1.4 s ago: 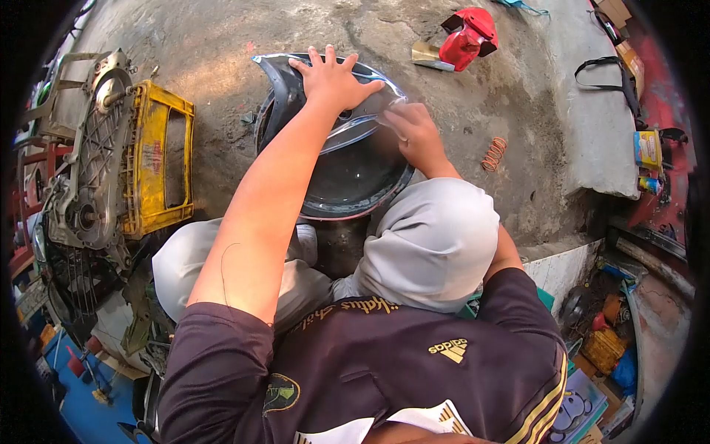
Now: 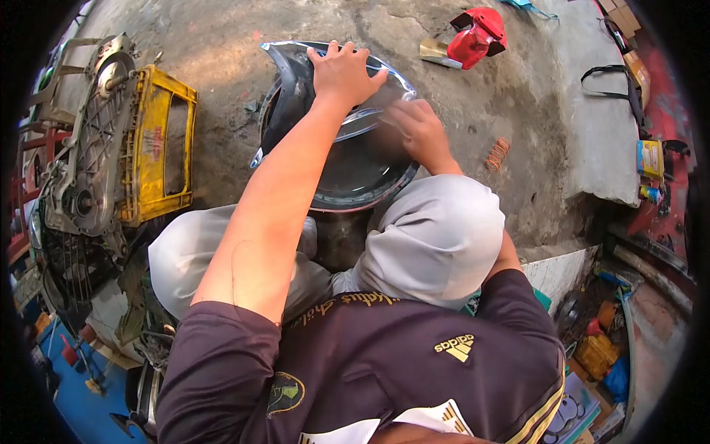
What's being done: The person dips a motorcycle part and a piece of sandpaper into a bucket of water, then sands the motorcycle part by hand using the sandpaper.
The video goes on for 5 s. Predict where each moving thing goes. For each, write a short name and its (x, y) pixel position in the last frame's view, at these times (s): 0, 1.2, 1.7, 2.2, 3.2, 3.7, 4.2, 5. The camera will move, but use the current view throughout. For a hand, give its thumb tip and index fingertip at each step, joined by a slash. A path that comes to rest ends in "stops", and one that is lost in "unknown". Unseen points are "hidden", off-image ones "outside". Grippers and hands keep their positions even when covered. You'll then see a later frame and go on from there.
folded piece of sandpaper: (390, 117) (395, 116) (393, 117) (395, 115) (397, 113) (400, 111) stops

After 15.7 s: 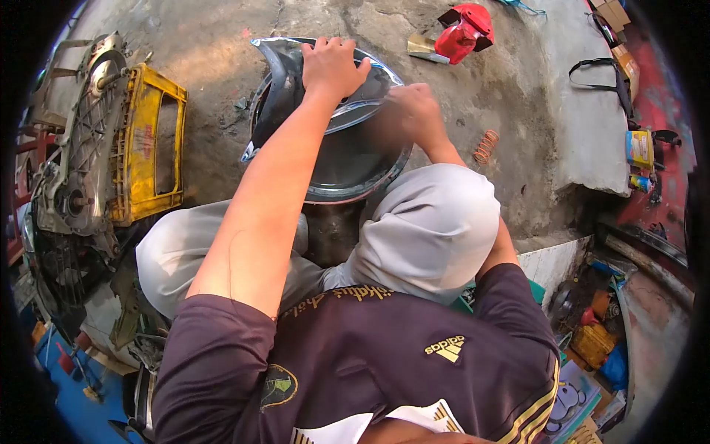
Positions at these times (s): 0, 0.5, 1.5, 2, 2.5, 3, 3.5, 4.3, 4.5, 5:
folded piece of sandpaper: (394, 101) (388, 107) (385, 108) (388, 107) (399, 98) (401, 99) (456, 78) (427, 43) (426, 43) (413, 43)
left hand: (368, 61)/(350, 48) (367, 61)/(348, 48) (366, 61)/(348, 48) (366, 60)/(348, 47) (366, 60)/(349, 48) (367, 60)/(349, 48) (367, 60)/(349, 47) (414, 142)/(400, 141) (372, 161)/(357, 153) (360, 155)/(344, 149)
right hand: (401, 107)/(390, 91) (399, 117)/(387, 101) (397, 110)/(387, 97) (397, 113)/(388, 98) (405, 105)/(397, 89) (402, 108)/(393, 94) (451, 78)/(447, 70) (430, 52)/(429, 40) (425, 53)/(423, 41) (412, 58)/(404, 33)

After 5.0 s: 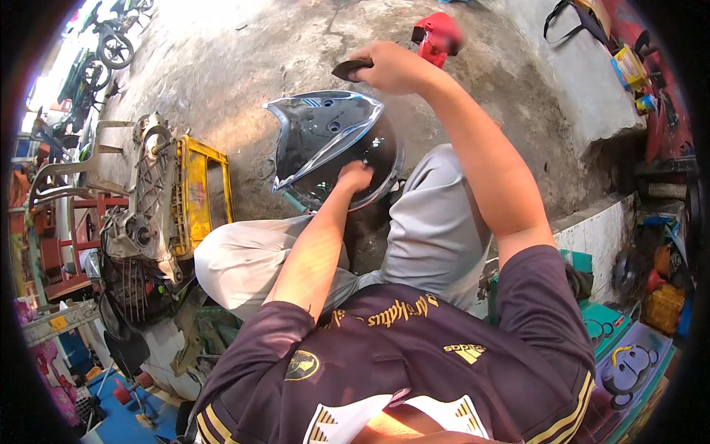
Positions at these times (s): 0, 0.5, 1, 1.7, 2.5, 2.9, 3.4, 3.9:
folded piece of sandpaper: (351, 69) (349, 63) (351, 60) (377, 122) (371, 132) (384, 118) stops
left hand: (371, 173)/(360, 173) (372, 108)/(373, 117) (368, 105)/(367, 108) (339, 144)/(331, 110) (349, 142)/(346, 103) stops
right hand: (352, 79)/(344, 65) (351, 71)/(345, 60) (352, 70)/(348, 58) (382, 129)/(372, 115) (375, 134)/(365, 122) (386, 124)/(376, 109) stops

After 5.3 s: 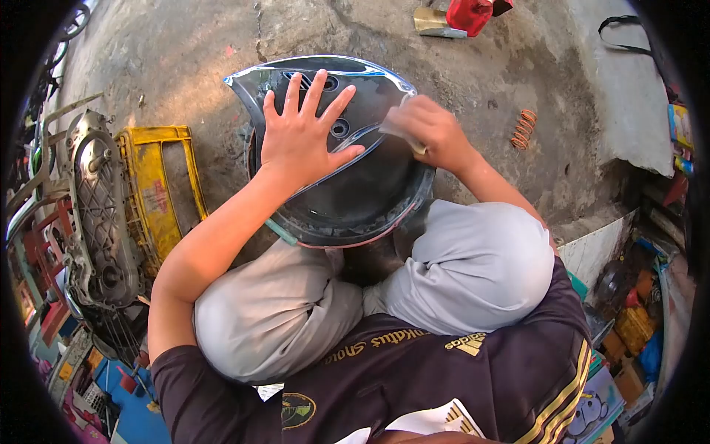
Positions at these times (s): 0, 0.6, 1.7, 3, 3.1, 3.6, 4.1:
folded piece of sandpaper: (402, 133) (413, 111) (416, 111) (416, 112) (402, 132) (406, 129) (409, 128)
right hand: (410, 134)/(395, 110) (412, 127)/(399, 105) (416, 119)/(404, 94) (420, 119)/(406, 92) (410, 135)/(392, 116) (410, 131)/(395, 111) (415, 124)/(404, 104)

